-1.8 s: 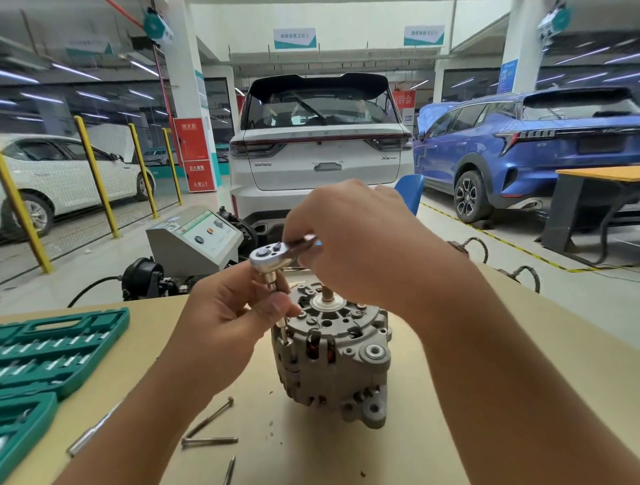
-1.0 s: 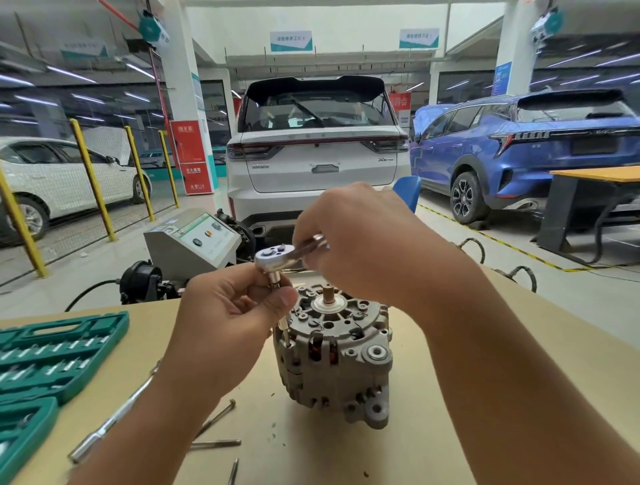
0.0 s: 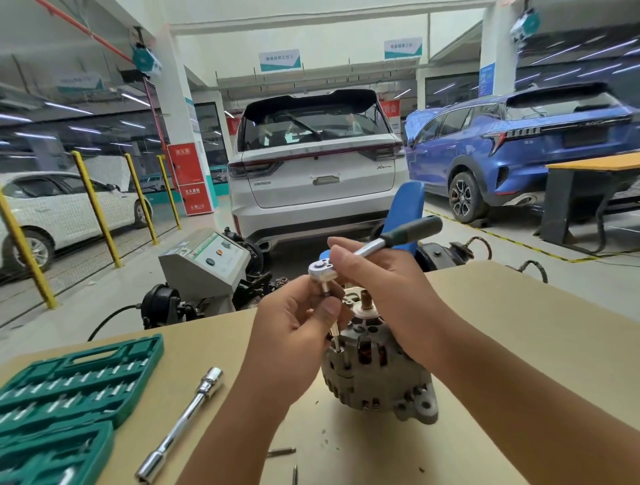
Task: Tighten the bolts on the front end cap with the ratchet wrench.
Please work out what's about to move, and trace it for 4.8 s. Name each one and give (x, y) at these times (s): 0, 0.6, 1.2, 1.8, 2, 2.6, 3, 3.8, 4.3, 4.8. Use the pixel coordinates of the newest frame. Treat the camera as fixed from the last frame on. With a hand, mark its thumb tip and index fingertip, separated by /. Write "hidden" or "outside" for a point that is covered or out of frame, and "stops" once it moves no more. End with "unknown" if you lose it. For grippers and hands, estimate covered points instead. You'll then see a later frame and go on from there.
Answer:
ratchet wrench with dark green handle: (368, 248) (376, 254) (360, 261) (367, 279) (382, 259) (358, 263) (359, 257) (371, 262) (354, 278) (382, 271)
left hand: (333, 298)/(350, 287) (342, 301)/(357, 291) (339, 294)/(349, 278) (336, 296)/(353, 284) (337, 296)/(354, 288) (335, 300)/(347, 292) (330, 300)/(349, 297) (338, 301)/(341, 287) (330, 301)/(347, 303) (338, 304)/(349, 291)
right hand: (328, 257)/(316, 252) (349, 253)/(326, 246) (368, 228)/(320, 241) (336, 264)/(301, 269) (348, 243)/(314, 250) (355, 234)/(310, 246) (360, 232)/(321, 243) (332, 256)/(306, 254) (315, 277)/(299, 263) (332, 253)/(314, 248)

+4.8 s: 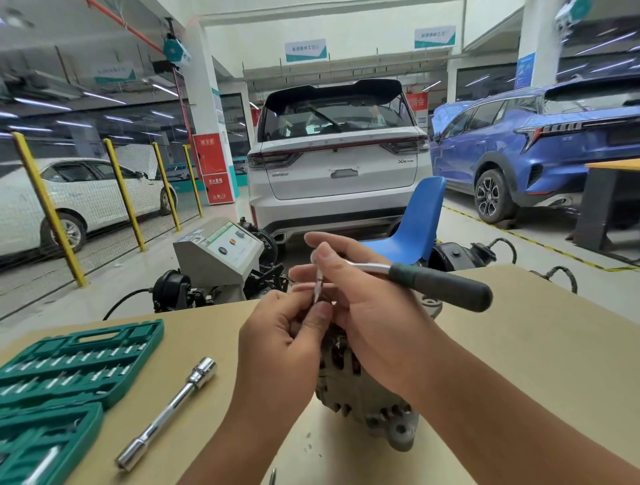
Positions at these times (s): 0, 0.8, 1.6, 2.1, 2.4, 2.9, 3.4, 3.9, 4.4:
ratchet wrench with dark green handle: (375, 269) (345, 263) (358, 270) (365, 250) (368, 254) (358, 260) (343, 272) (365, 253) (357, 264)
left hand: (326, 303)/(339, 290) (305, 308)/(329, 313) (321, 311)/(332, 297) (323, 301)/(339, 302) (316, 306)/(339, 304) (319, 303)/(335, 295) (319, 307)/(329, 287) (322, 300)/(329, 283) (318, 294)/(331, 282)
right hand: (319, 247)/(302, 240) (303, 257)/(281, 269) (310, 256)/(290, 247) (326, 243)/(301, 251) (324, 244)/(295, 242) (307, 257)/(292, 245) (298, 270)/(288, 246) (325, 247)/(295, 248) (305, 254)/(288, 241)

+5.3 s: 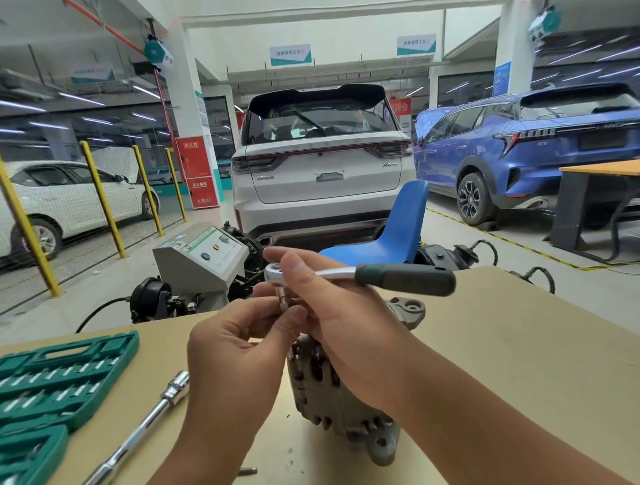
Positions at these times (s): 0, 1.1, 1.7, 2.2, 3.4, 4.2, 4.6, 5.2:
ratchet wrench with dark green handle: (340, 273) (316, 270) (345, 264) (328, 278) (296, 264) (296, 274) (302, 281) (306, 266)
grey metal alternator: (338, 387) (338, 387) (338, 387) (338, 387) (338, 387) (351, 378) (347, 377) (348, 369)
left hand: (307, 309)/(304, 295) (297, 300)/(308, 292) (302, 299)/(319, 300) (302, 297)/(311, 291) (298, 304)/(301, 295) (315, 298)/(285, 235) (341, 302)/(303, 232) (331, 300)/(308, 245)
right hand: (286, 262)/(262, 257) (277, 269)/(254, 254) (283, 265)/(270, 253) (270, 279)/(260, 250) (296, 264)/(262, 263) (310, 279)/(272, 260) (319, 285)/(271, 266) (316, 262)/(293, 255)

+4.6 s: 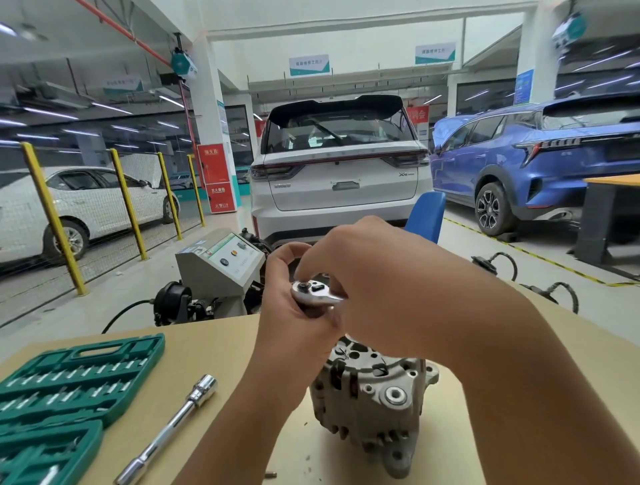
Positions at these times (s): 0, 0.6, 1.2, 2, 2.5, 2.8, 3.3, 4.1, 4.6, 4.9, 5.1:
ratchet wrench with dark green handle: (326, 297) (329, 282) (334, 285) (330, 282) (326, 282) (324, 287) (319, 282) (330, 285) (331, 297) (330, 290) (329, 284)
left hand: (362, 318)/(328, 251) (352, 315)/(331, 262) (346, 311)/(327, 270) (344, 311)/(323, 282) (349, 303)/(329, 287) (324, 293)/(305, 347) (325, 297)/(302, 345) (326, 319)/(320, 324) (311, 324)/(315, 329) (320, 319)/(317, 332) (317, 317)/(316, 332)
right hand: (342, 301)/(297, 282) (339, 279)/(317, 272) (357, 289)/(332, 279) (353, 278)/(323, 271) (340, 286)/(320, 283) (333, 288)/(318, 279) (331, 288)/(299, 270) (343, 289)/(305, 272) (334, 321)/(296, 278) (343, 298)/(314, 279) (357, 275)/(322, 268)

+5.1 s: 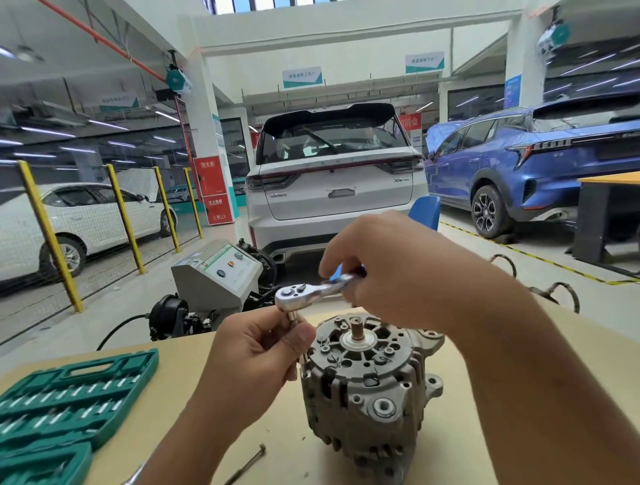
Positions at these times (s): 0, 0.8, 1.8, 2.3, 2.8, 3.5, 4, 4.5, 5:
ratchet wrench with dark green handle: (320, 291) (321, 290) (322, 296) (322, 292) (323, 295) (318, 294) (309, 297) (320, 302) (318, 292)
left hand: (309, 326)/(309, 342) (315, 314)/(311, 339) (313, 310)/(311, 327) (308, 322)/(313, 333) (309, 324)/(317, 335) (312, 328)/(314, 342) (313, 331)/(322, 328) (315, 327)/(319, 334) (318, 322)/(316, 337)
right hand: (349, 281)/(312, 275) (345, 287)/(339, 291) (343, 293)/(325, 287) (349, 282)/(318, 284) (338, 296)/(320, 291) (342, 285)/(304, 285) (319, 307)/(296, 291) (325, 303)/(286, 281) (338, 284)/(311, 276)

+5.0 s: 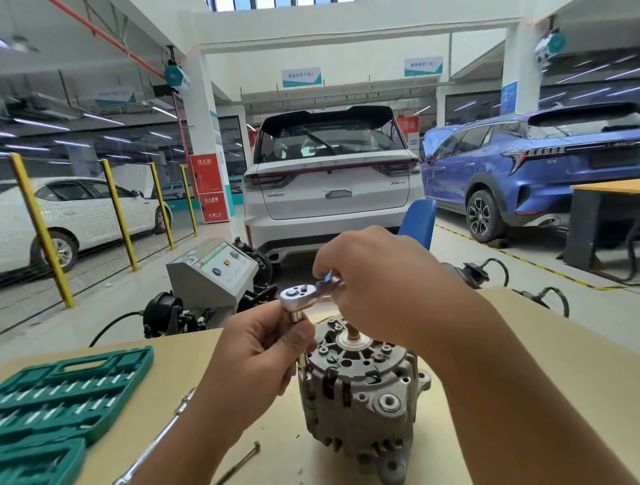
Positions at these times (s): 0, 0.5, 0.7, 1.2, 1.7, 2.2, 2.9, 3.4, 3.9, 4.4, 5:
ratchet wrench with dark green handle: (316, 292) (317, 299) (319, 294) (320, 296) (320, 304) (322, 301) (331, 307) (346, 307) (337, 301) (340, 311) (344, 301)
left hand: (316, 322)/(313, 336) (309, 322)/(316, 329) (309, 323)/(310, 335) (319, 317)/(315, 334) (309, 319)/(316, 335) (310, 322)/(317, 341) (330, 334)/(336, 354) (342, 346)/(343, 356) (337, 343)/(342, 351) (339, 341)/(352, 349) (343, 338)/(352, 355)
right hand: (336, 284)/(309, 276) (324, 303)/(318, 287) (342, 286)/(315, 282) (334, 291)/(327, 285) (327, 309)/(321, 292) (342, 298)/(313, 292) (344, 305)/(337, 304) (355, 307)/(322, 303) (348, 298)/(324, 300) (344, 318)/(333, 310) (356, 300)/(327, 301)

